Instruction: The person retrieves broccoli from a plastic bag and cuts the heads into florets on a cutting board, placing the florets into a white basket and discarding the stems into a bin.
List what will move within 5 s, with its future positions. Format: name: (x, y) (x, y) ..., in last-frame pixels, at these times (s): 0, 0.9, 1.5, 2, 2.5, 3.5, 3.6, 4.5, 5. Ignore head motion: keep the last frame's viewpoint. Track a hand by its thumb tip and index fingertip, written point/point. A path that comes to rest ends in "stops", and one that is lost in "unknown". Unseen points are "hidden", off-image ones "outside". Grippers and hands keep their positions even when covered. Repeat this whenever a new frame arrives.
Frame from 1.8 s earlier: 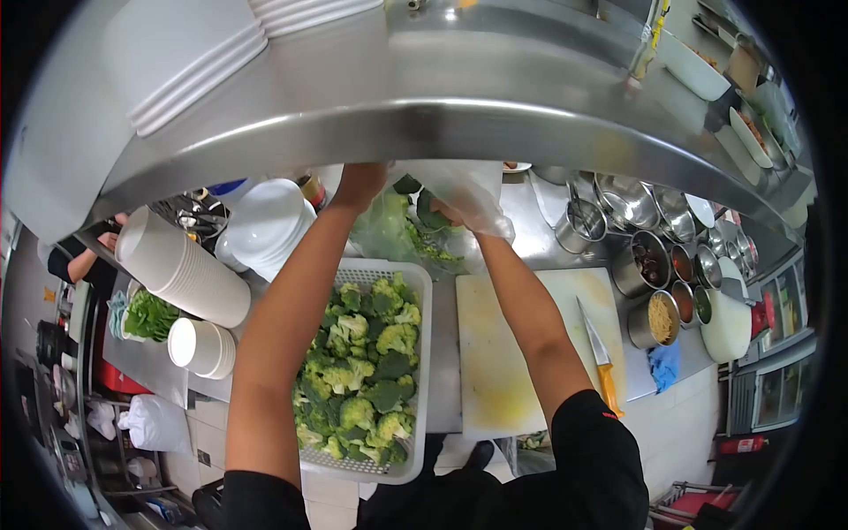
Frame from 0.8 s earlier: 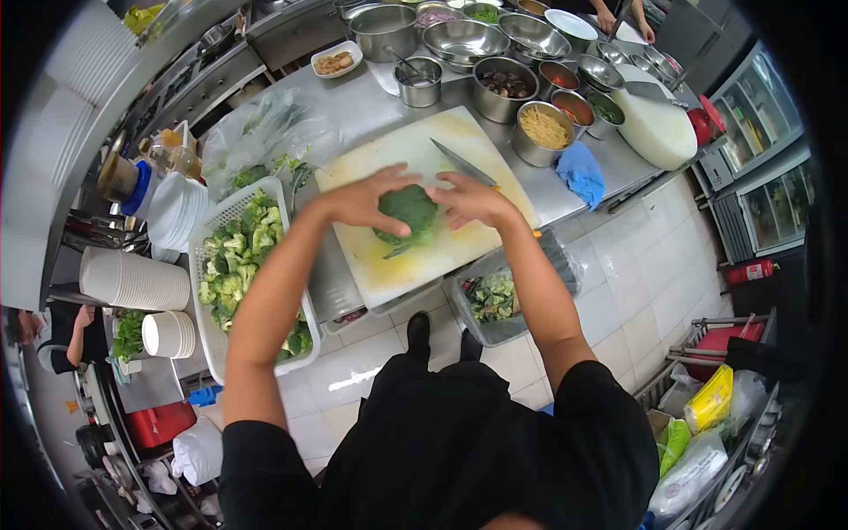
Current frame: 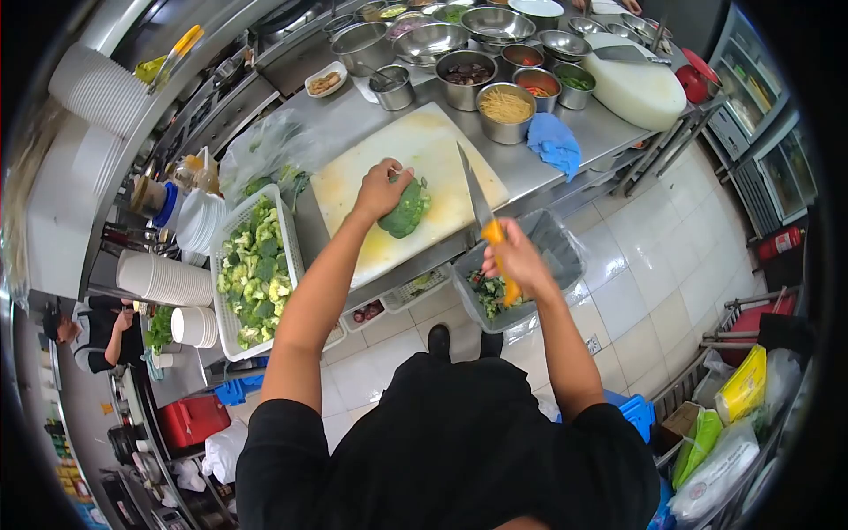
broccoli head: (405, 208) (414, 209) (409, 207) (377, 209) (363, 199) (377, 192) (367, 197) (379, 194) (386, 191)
knife with orange handle: (486, 220) (467, 253) (443, 257) (441, 255) (489, 270) (434, 240) (441, 240) (434, 241) (417, 232)
left hand: (409, 170)/(396, 168) (416, 209)/(405, 184) (402, 199)/(402, 187) (366, 191)/(357, 185) (353, 180)/(346, 171) (379, 194)/(371, 161) (364, 203)/(358, 168) (376, 196)/(375, 170) (384, 198)/(386, 168)
right hand: (491, 237)/(488, 230) (478, 264)/(487, 272) (436, 262)/(441, 262) (433, 253)/(437, 268) (484, 275)/(482, 279) (433, 251)/(438, 247) (438, 246)/(442, 247) (445, 253)/(446, 247) (422, 248)/(425, 242)

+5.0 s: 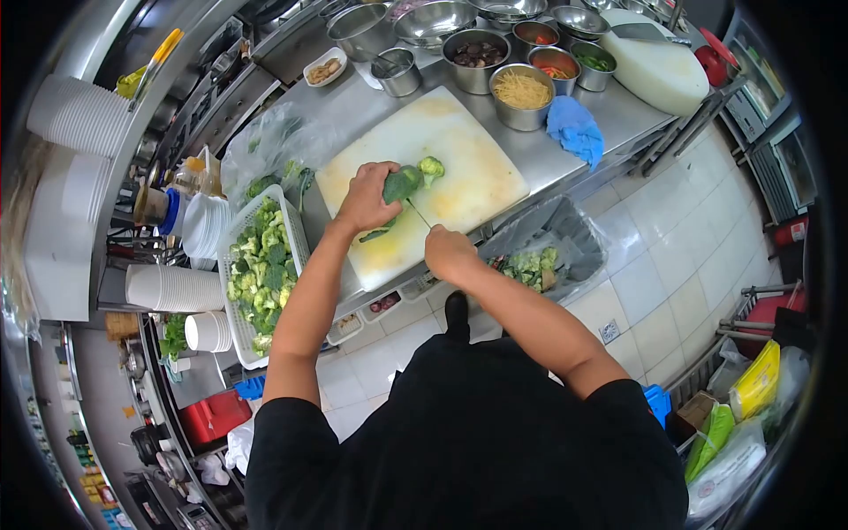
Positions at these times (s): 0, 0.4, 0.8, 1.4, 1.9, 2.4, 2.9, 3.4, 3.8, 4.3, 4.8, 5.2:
broccoli head: (396, 189) (374, 208) (380, 213) (386, 220) (374, 203) (384, 199) (361, 207) (356, 212) (360, 213) (354, 207) (368, 206) (368, 214)
knife with orange handle: (432, 231) (448, 244) (440, 252) (433, 246) (441, 236) (422, 226) (431, 225) (432, 241) (420, 248) (421, 250) (407, 244) (429, 260)
left hand: (395, 197)/(395, 165) (375, 225)/(365, 198) (385, 195)/(371, 183) (383, 201)/(372, 172) (379, 207)/(368, 180) (389, 197)/(384, 174) (362, 214)/(353, 185) (355, 223)/(347, 195) (359, 225)/(354, 196) (350, 214)/(346, 190) (371, 201)/(367, 184) (359, 209)/(359, 176)
right hand: (438, 249)/(441, 241) (459, 256)/(458, 247) (454, 263)/(451, 253) (441, 255)/(441, 248) (451, 245)/(449, 237) (428, 240)/(429, 233) (435, 227)/(434, 229) (443, 247)/(443, 242) (431, 259)/(432, 254) (431, 266)/(433, 262) (417, 259)/(420, 253) (443, 273)/(444, 267)

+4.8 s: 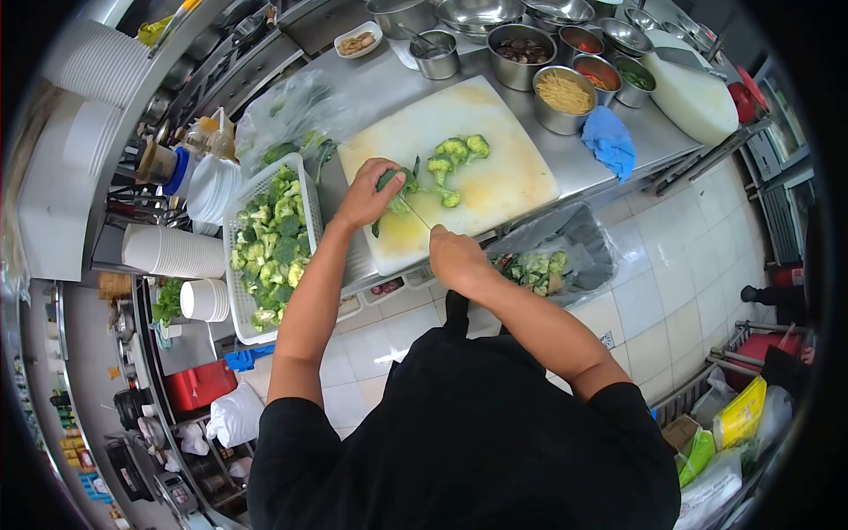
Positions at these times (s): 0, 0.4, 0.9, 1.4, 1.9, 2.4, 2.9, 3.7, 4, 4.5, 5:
knife with orange handle: (433, 232) (456, 252) (434, 233) (441, 186) (473, 223) (458, 251) (445, 235) (465, 255) (448, 236) (442, 229) (436, 235)
left hand: (400, 183)/(397, 164) (386, 189)/(389, 155) (385, 202)/(387, 167) (379, 196)/(376, 164) (392, 194)/(378, 181) (389, 194)/(381, 181) (397, 188)/(400, 175) (379, 206)/(370, 189) (379, 210)/(371, 189) (376, 207)/(363, 189) (360, 216)/(346, 209)
right hand: (442, 249)/(444, 242) (469, 267)/(469, 260) (444, 245)/(446, 241) (444, 187)/(446, 191) (476, 224)/(481, 228) (473, 260)/(470, 252) (454, 246)/(456, 239) (468, 255)/(480, 260) (447, 233)/(463, 236) (454, 229)/(452, 223) (447, 242)/(446, 233)

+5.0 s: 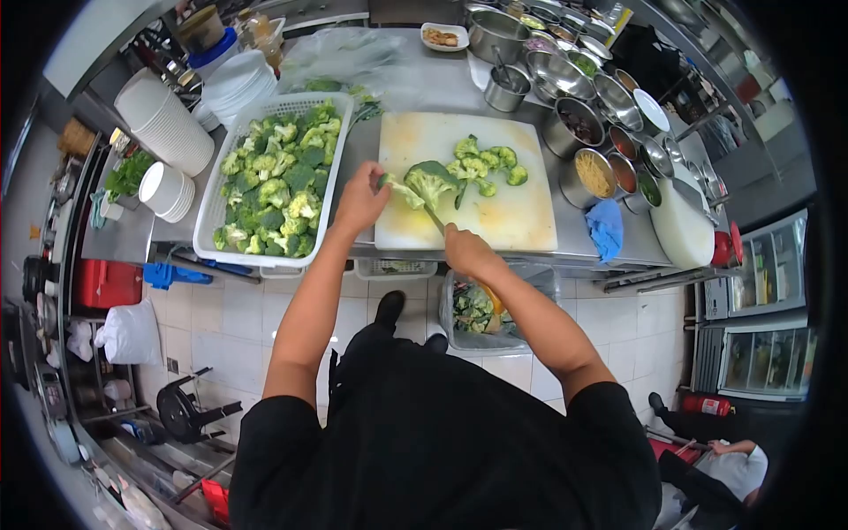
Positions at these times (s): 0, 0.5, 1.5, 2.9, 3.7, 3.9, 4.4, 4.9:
broccoli head: (429, 184) (429, 184) (429, 184) (429, 184) (452, 212) (449, 214) (428, 193) (430, 184)
knife with orange handle: (447, 235) (483, 272) (503, 270) (518, 234) (479, 269) (473, 262) (490, 229) (501, 241)
left hand: (390, 184)/(379, 170) (449, 141)/(430, 147) (494, 207)/(466, 208) (373, 163)/(373, 137) (457, 221)/(443, 201) (453, 220)/(441, 200) (418, 206)/(421, 180) (435, 189)/(429, 169)
right hand: (455, 244)/(455, 237) (482, 273)/(486, 283) (506, 284)/(508, 282) (508, 242)/(522, 235) (485, 273)/(487, 279) (476, 278)/(474, 274) (481, 233)/(496, 228) (502, 246)/(506, 239)

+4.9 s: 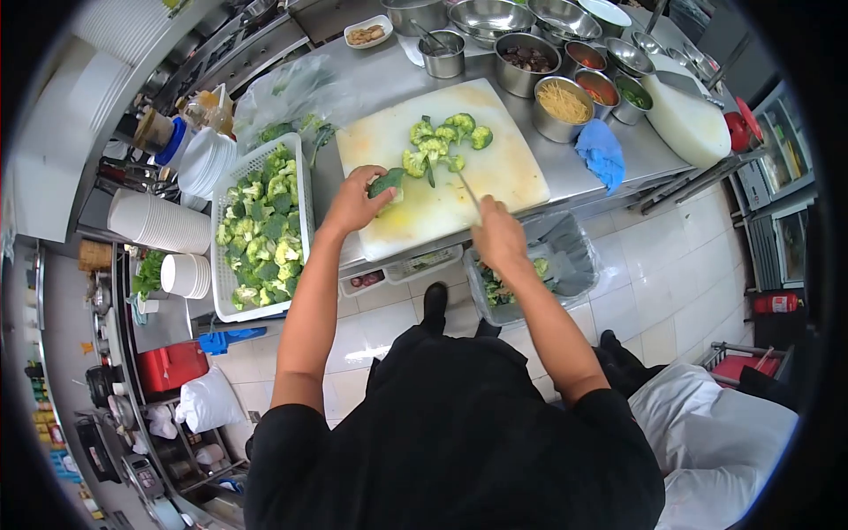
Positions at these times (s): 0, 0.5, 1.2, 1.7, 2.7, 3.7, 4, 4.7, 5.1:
broccoli head: (388, 185) (413, 193) (415, 201) (384, 202) (384, 207) (398, 206) (389, 207) (393, 210) (399, 209)
knife with orange handle: (481, 212) (467, 247) (453, 238) (460, 227) (441, 215) (434, 253) (436, 247) (452, 267) (451, 262)
left hand: (393, 188)/(382, 171) (416, 196)/(411, 177) (408, 211)/(423, 180) (384, 218)/(373, 200) (386, 215)/(376, 191) (400, 217)/(397, 189) (374, 222)/(387, 194) (385, 217)/(380, 197) (397, 215)/(390, 196)
right hand: (483, 217)/(487, 208) (483, 266)/(478, 258) (459, 255)/(459, 249) (469, 239)/(466, 237) (446, 234)/(445, 229) (446, 272)/(447, 266) (445, 259)/(446, 251) (455, 273)/(461, 274) (463, 276)/(462, 270)

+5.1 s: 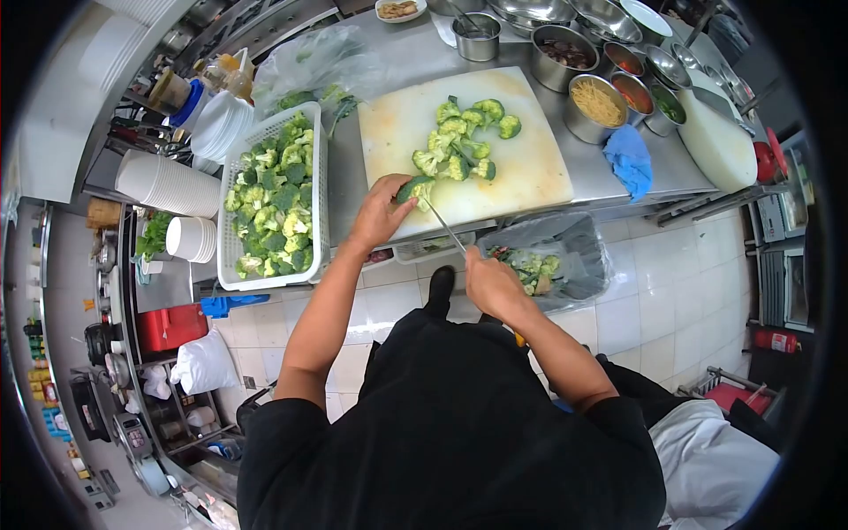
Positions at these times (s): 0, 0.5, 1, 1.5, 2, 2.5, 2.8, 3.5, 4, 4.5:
broccoli head: (417, 191) (420, 191) (413, 188) (408, 196) (408, 194) (407, 193) (407, 193) (394, 206) stops
knife with orange handle: (465, 252) (465, 244) (455, 236) (464, 242) (465, 251) (455, 251) (441, 238) (448, 245) (436, 251) (450, 249)
left hand: (414, 197)/(409, 176) (419, 200)/(416, 176) (409, 197)/(412, 174) (403, 205)/(399, 184) (404, 200)/(398, 182) (401, 200)/(397, 188) (399, 197)/(396, 185) (396, 215)/(393, 190) (399, 218)/(390, 196) (388, 209)/(377, 205)
right hand: (476, 268)/(475, 261) (480, 264)/(479, 256) (465, 245)/(467, 240) (467, 250)/(475, 252) (469, 256)/(477, 257) (464, 257)/(467, 253) (449, 247)/(451, 239) (452, 249)/(459, 255) (443, 266)/(443, 258) (449, 252)/(460, 258)

